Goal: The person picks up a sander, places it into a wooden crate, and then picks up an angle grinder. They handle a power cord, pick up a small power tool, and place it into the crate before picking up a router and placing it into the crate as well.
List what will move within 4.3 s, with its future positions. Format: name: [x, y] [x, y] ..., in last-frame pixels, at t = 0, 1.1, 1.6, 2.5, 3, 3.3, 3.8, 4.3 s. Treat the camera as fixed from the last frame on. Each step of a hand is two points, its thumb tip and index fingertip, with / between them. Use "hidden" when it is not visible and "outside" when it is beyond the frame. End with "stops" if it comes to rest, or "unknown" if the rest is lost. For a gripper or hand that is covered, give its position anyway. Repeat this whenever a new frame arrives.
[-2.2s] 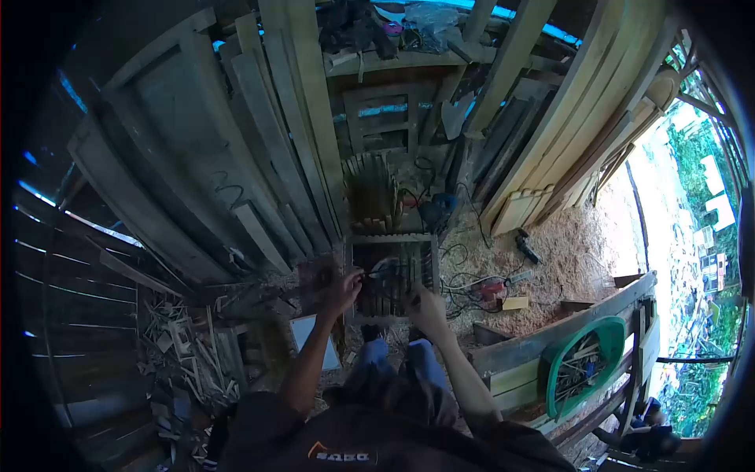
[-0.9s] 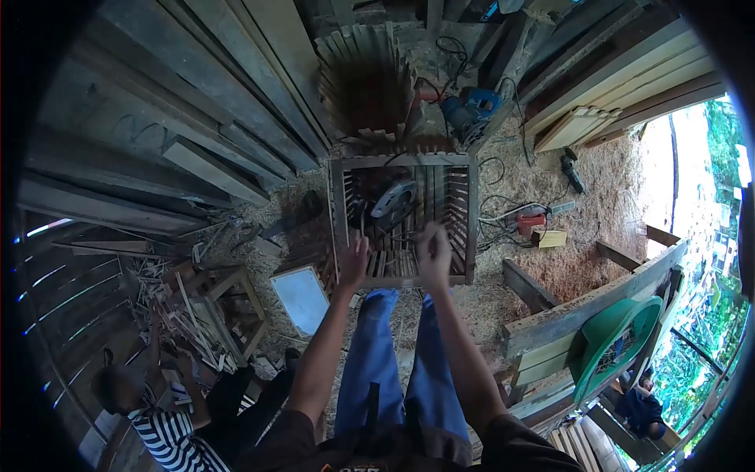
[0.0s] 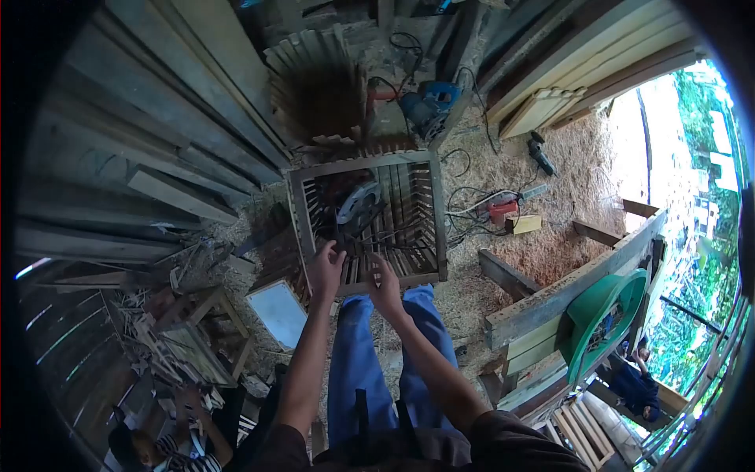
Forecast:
red electric planer (sander): [504, 209] [504, 209] [504, 204] [511, 201] [522, 253] [506, 289] [549, 426] [580, 420]
left hand: [340, 251]/[332, 242] [514, 203]/[508, 202] [497, 196]/[493, 197] [496, 211]/[487, 204] [498, 295]/[530, 260] [481, 321]/[504, 293] [531, 470]/[562, 458] [535, 449]/[564, 432]
right hand: [370, 274]/[373, 252] [513, 217]/[513, 213] [507, 201]/[509, 206] [507, 219]/[510, 212] [510, 288]/[520, 267] [492, 333]/[512, 303] [550, 421]/[583, 395] [563, 454]/[596, 442]

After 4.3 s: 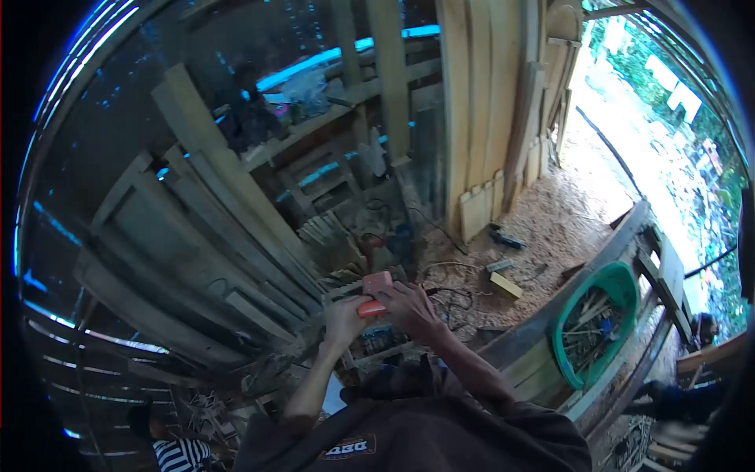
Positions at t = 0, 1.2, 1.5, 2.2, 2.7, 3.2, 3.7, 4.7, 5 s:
red electric planer (sander): [376, 296] [325, 314] [351, 321] [362, 322] [357, 332] [359, 344] [365, 334] [411, 290] [414, 301]
left hand: [374, 318]/[372, 301] [337, 327]/[323, 313] [362, 332]/[338, 302] [359, 336]/[353, 313] [341, 344]/[338, 324] [345, 363]/[348, 345] [358, 354]/[366, 338] [397, 311]/[394, 288] [385, 321]/[387, 299]
right hand: [382, 315]/[378, 297] [333, 340]/[328, 326] [376, 326]/[376, 316] [415, 346]/[412, 343] [401, 299]/[404, 291] [415, 294]/[410, 277] [400, 278]/[387, 268] [432, 325]/[428, 328] [436, 312]/[435, 308]

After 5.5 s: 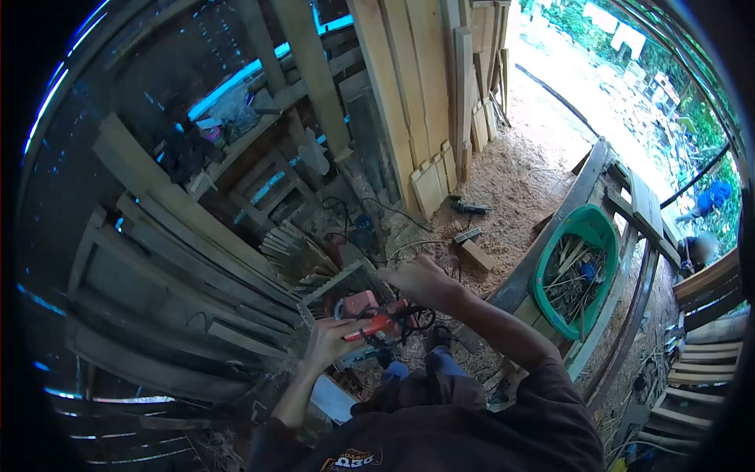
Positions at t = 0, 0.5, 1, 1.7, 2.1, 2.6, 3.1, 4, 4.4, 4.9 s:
red electric planer (sander): [375, 319] [350, 277] [316, 280] [352, 317] [336, 286] [333, 304] [355, 312] [373, 310] [374, 309] [373, 299]
left hand: [364, 342]/[370, 322] [345, 301]/[334, 282] [302, 311]/[288, 295] [353, 339]/[353, 321] [339, 304]/[329, 290] [333, 323]/[324, 310] [358, 325]/[353, 316] [380, 317]/[375, 315] [385, 315]/[381, 313] [375, 311]/[373, 307]
right hand: [399, 296]/[388, 278] [390, 337]/[389, 319] [378, 297]/[375, 291] [377, 276]/[355, 261] [364, 308]/[355, 287] [362, 311]/[359, 305] [374, 318]/[381, 309] [387, 324]/[383, 312] [391, 319]/[386, 310] [393, 315]/[390, 304]

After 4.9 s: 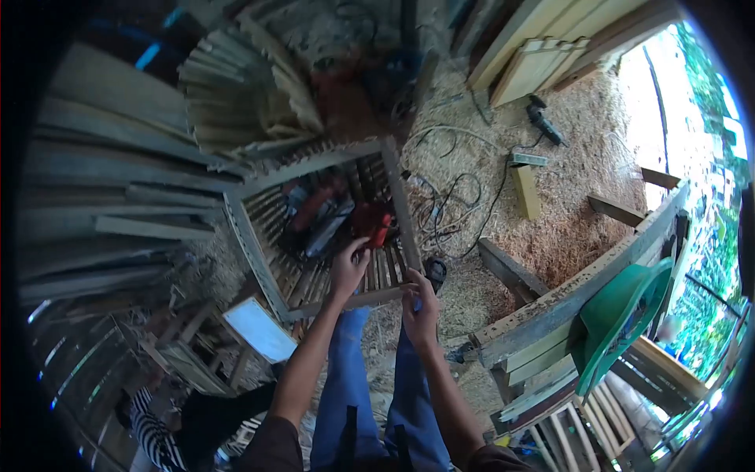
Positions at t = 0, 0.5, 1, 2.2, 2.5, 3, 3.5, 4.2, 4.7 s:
dark angle grinder: [544, 122] [544, 122] [544, 122] [544, 122] [544, 122] [544, 122] [544, 122] [544, 122] [528, 129]
left hand: [369, 251]/[367, 238] [454, 226]/[452, 212] [523, 171]/[518, 161] [505, 173]/[499, 168] [542, 172]/[536, 167] [554, 179]/[550, 193] [553, 162]/[549, 185] [513, 113]/[508, 104] [507, 121]/[501, 118]
right hand: [407, 295]/[410, 271] [490, 251]/[496, 235] [542, 207]/[542, 200] [567, 169]/[559, 169] [593, 168]/[585, 167] [591, 210]/[586, 199] [559, 211]/[554, 196] [518, 124]/[529, 126] [515, 128]/[530, 139]

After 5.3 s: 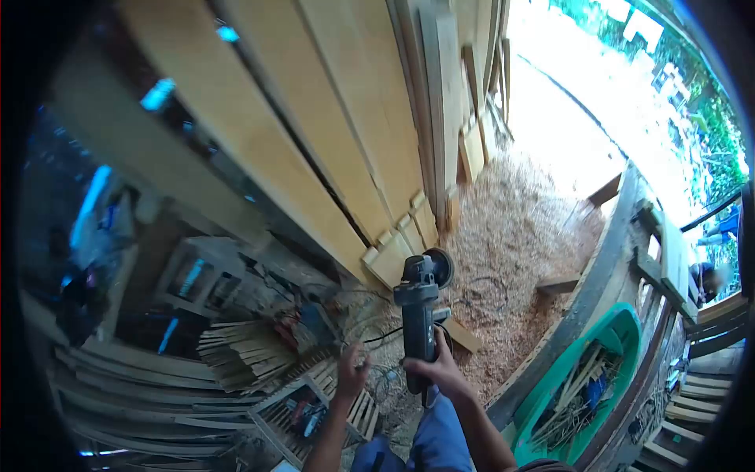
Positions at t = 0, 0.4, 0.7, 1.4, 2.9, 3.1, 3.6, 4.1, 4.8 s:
dark angle grinder: [419, 316] outside outside outside outside outside outside outside outside
left hand: [368, 355]/[361, 341] outside outside outside outside outside outside outside outside
right hand: [409, 360]/[423, 324] outside/[312, 471] outside outside outside outside outside outside unknown

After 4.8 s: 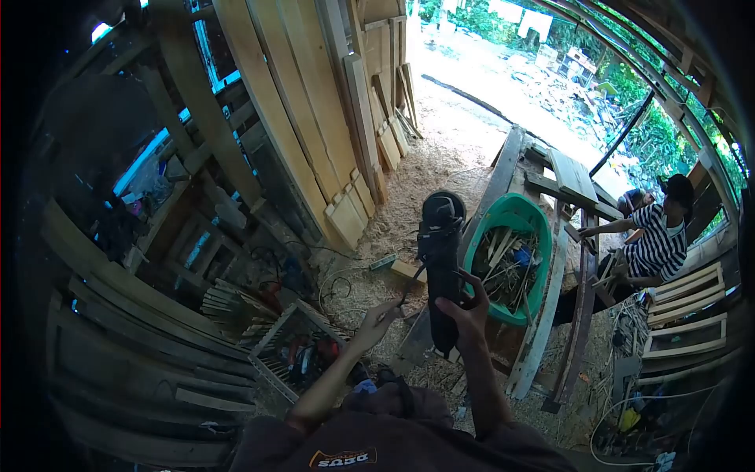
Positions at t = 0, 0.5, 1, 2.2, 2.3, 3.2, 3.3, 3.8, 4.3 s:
dark angle grinder: [441, 265] [388, 290] [369, 279] [367, 271] [364, 275] [364, 290] [363, 282] [402, 268] [424, 240]
left hand: [396, 310]/[401, 303] [381, 293]/[384, 288] [386, 303]/[373, 291] [385, 280]/[372, 282] [383, 286]/[370, 286] [359, 286]/[358, 281] [363, 279]/[356, 274] [394, 337]/[392, 326] [389, 336]/[394, 321]
right hand: [437, 301]/[457, 270] [391, 318]/[403, 291] [378, 328]/[393, 288] [380, 331]/[390, 272] [377, 333]/[387, 280] [371, 326]/[377, 277] [374, 333]/[381, 271] [406, 309]/[417, 268] [429, 278]/[436, 238]

